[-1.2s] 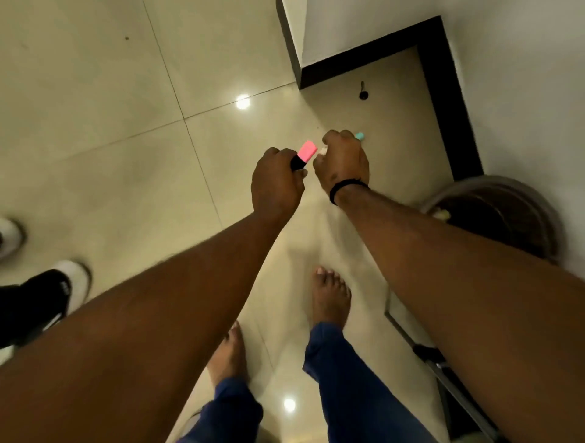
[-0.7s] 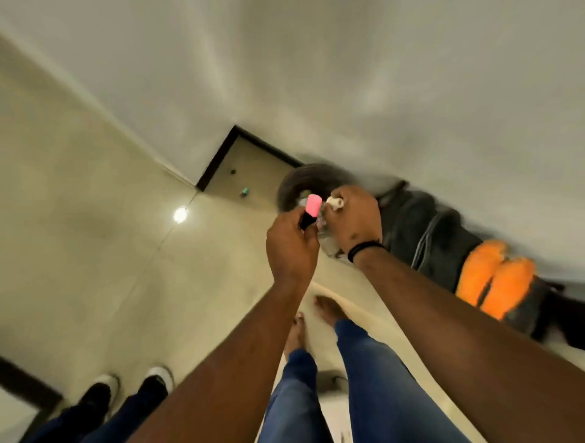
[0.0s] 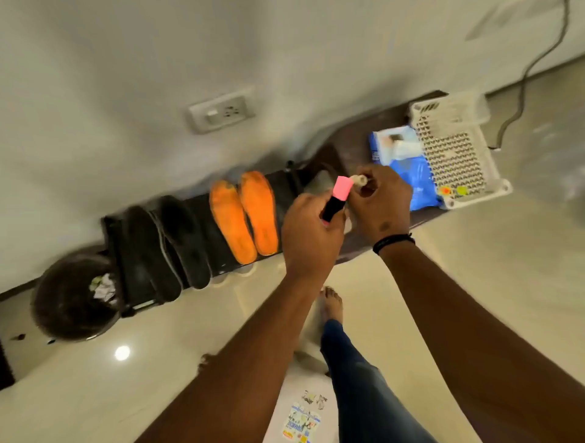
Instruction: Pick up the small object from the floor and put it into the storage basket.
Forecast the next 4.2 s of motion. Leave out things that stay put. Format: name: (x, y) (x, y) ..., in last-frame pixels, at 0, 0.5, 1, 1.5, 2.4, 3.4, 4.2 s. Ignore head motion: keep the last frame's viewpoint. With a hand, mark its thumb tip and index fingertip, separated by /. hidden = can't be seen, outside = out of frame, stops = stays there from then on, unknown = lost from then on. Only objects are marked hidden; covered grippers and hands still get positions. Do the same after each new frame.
pink and black highlighter: (336, 199) (457, 166) (442, 171) (433, 171) stops
small cream plastic piece: (359, 181) (490, 176) (470, 178) hidden hidden hidden hidden
small teal cap-shaped object: (40, 346) (40, 346) (40, 346) (40, 346) (40, 346) (52, 332) outside
black-headed key: (18, 337) (18, 337) (18, 337) (18, 337) (18, 337) (18, 337) outside
left hand: (343, 209)/(337, 200) (463, 168)/(462, 157) (444, 166)/(448, 158) (432, 159)/(435, 142) (18, 396)/(10, 395) (56, 331)/(46, 336) outside
right hand: (353, 183)/(359, 175) (493, 176)/(492, 173) (476, 176)/(473, 174) (442, 162)/(438, 153) outside (23, 337)/(24, 329) outside

